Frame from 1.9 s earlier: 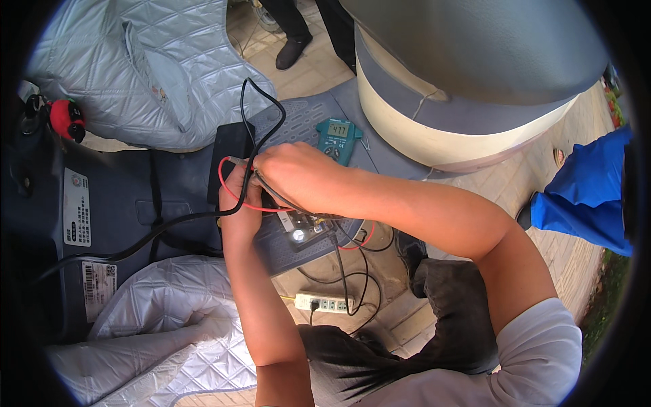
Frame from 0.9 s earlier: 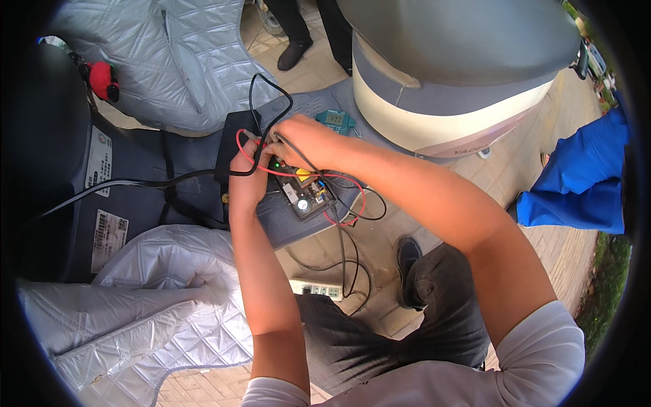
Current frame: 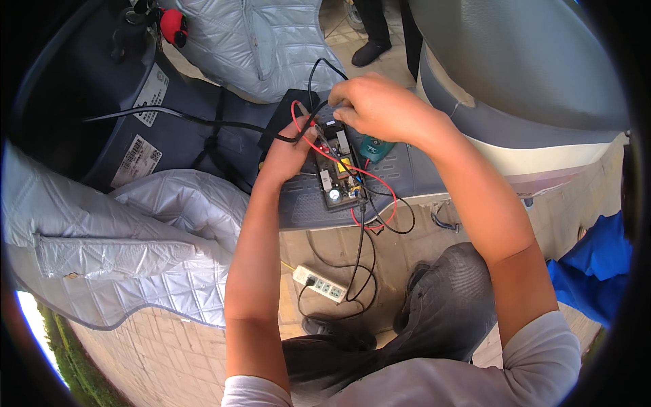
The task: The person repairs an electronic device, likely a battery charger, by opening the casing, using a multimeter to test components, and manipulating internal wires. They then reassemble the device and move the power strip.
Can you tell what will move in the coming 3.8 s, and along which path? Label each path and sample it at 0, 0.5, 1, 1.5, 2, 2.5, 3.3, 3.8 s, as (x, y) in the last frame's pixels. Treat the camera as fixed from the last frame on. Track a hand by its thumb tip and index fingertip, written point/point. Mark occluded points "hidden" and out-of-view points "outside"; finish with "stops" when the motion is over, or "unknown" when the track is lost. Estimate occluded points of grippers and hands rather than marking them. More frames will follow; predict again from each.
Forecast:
red multimeter probe: (304, 112) (308, 99) (311, 122) (312, 120) (305, 120) (300, 124) (310, 122) (301, 70)
thick black charger output cable: (254, 128) (254, 128) (238, 130) (238, 126) (235, 136) stops
left hand: (317, 132)/(319, 125) (314, 123)/(314, 113) (304, 117)/(306, 112) (309, 162)/(306, 128) (313, 175)/(307, 128) (315, 177)/(306, 124) (316, 177)/(305, 125) (314, 178)/(303, 129)
right hand: (340, 115)/(339, 104) (310, 103)/(308, 90) (305, 109)/(302, 100) (311, 117)/(310, 111) (303, 119)/(303, 112) (297, 123)/(297, 116) (303, 122)/(307, 113) (293, 66)/(291, 57)

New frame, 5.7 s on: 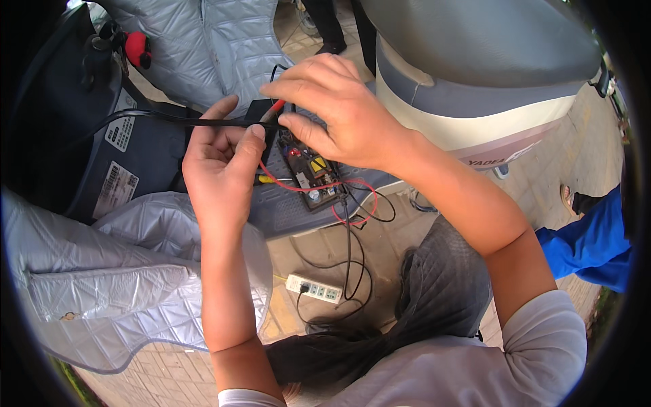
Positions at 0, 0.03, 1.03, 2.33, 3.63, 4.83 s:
red multimeter probe: (274, 109) (270, 116) (411, 178) hidden hidden hidden
black multimeter probe: (292, 141) (292, 141) (292, 141) (297, 128) hidden hidden
thick black charger output cable: (234, 123) (232, 125) (211, 135) (222, 146) stops
left hand: (258, 128)/(237, 104) (258, 128)/(232, 103) (241, 129)/(231, 120) (297, 191)/(281, 147) (134, 181)/(135, 186) (268, 164)/(263, 158)
right hand: (290, 110)/(272, 94) (288, 119)/(271, 101) (392, 115)/(400, 121) (285, 135)/(289, 127) (339, 164)/(341, 150) (347, 155)/(344, 145)

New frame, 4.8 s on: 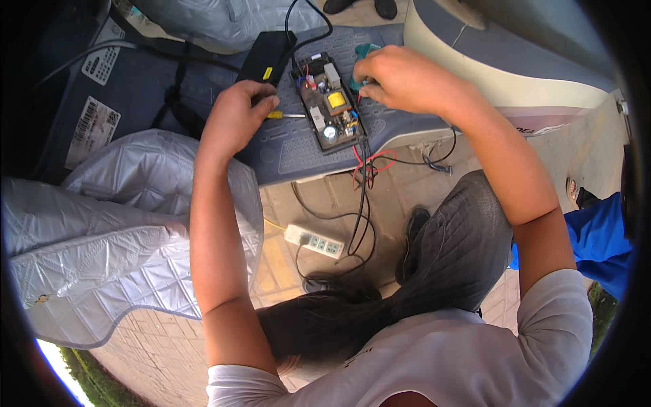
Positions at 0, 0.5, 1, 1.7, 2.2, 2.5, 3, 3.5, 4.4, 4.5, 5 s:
left hand: (272, 100)/(267, 93) (273, 100)/(267, 91) (268, 110)/(263, 102) (271, 108)/(265, 98) (292, 91)/(286, 81) (299, 96)/(289, 81) (297, 97)/(289, 83) (298, 90)/(293, 89) stops
right hand: (366, 93)/(363, 83) (320, 260)/(319, 258) (304, 247)/(305, 247) (313, 258)/(313, 256) (347, 197)/(358, 181) (370, 75)/(358, 64) (347, 67)/(340, 58) (326, 60)/(325, 55) (335, 76)/(327, 71) (336, 76)/(328, 72) (340, 86)/(334, 84)

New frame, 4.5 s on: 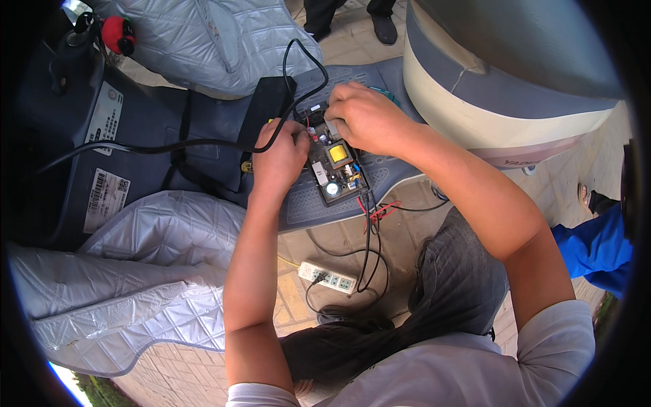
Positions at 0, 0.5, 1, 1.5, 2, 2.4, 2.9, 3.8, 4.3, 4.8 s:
right hand: (339, 122)/(331, 118) (344, 132)/(338, 130) (349, 145)/(344, 142) (353, 146)/(343, 141) (355, 148)/(342, 140) (359, 147)/(341, 136) (357, 151)/(345, 139) (357, 156)/(342, 141) (356, 158)/(340, 140) (424, 155)/(422, 129)

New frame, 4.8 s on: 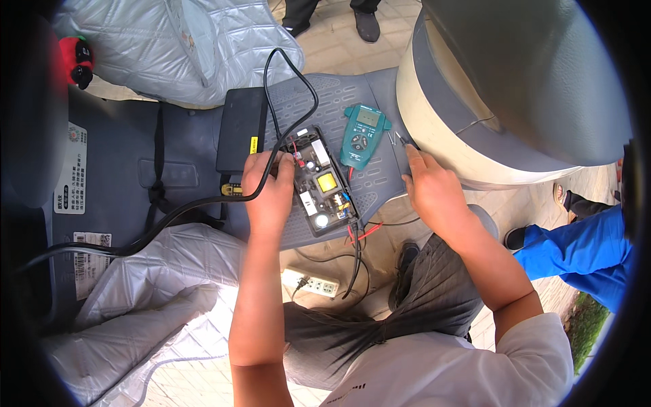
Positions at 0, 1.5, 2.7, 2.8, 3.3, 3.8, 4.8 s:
black multimeter probe: (409, 147) (387, 156) (338, 172) (335, 176) (334, 176) (335, 173) (339, 183)
open charger with circuit board: (318, 182) (323, 193) stops
left hand: (288, 158)/(284, 161) (300, 187)/(293, 184) (306, 184)/(301, 178) (305, 184)/(300, 181) (304, 184)/(300, 182) (304, 184)/(300, 179) (311, 187)/(300, 181)
right hand: (411, 176)/(412, 150) (369, 172)/(364, 144) (329, 179)/(322, 166) (325, 182)/(318, 170) (322, 182)/(318, 170) (323, 182)/(318, 169) (328, 189)/(321, 176)

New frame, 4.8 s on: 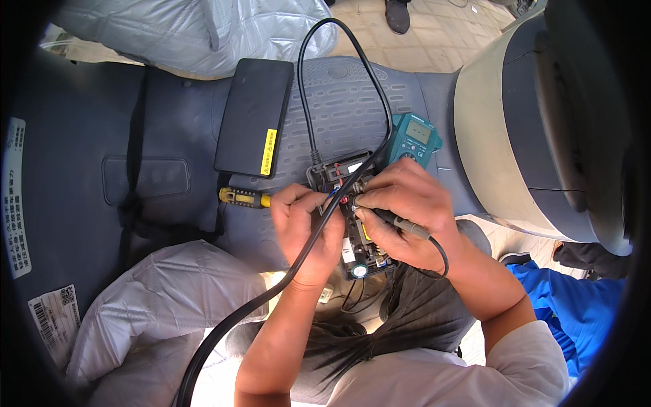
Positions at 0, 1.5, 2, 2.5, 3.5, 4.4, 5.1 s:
black multimeter probe: (392, 219) (394, 217) (390, 213) (424, 193) (475, 283) (491, 296) (457, 293)
black power plug: hidden hidden hidden hidden outside (287, 283) (289, 282)
open charger with circuit board: (356, 217) (361, 217) (358, 218) (368, 200) (364, 185) stops
left hand: (336, 203)/(325, 196) (335, 198)/(328, 196) (336, 200)/(327, 196) (336, 173)/(327, 169) outside (291, 284)/(283, 280) (289, 283)/(283, 284)
right hand: (367, 216)/(365, 202) (369, 212)/(369, 200) (365, 211)/(366, 199) (390, 192)/(393, 179) (445, 285)/(439, 245) (459, 300)/(463, 278) (426, 303)/(427, 284)

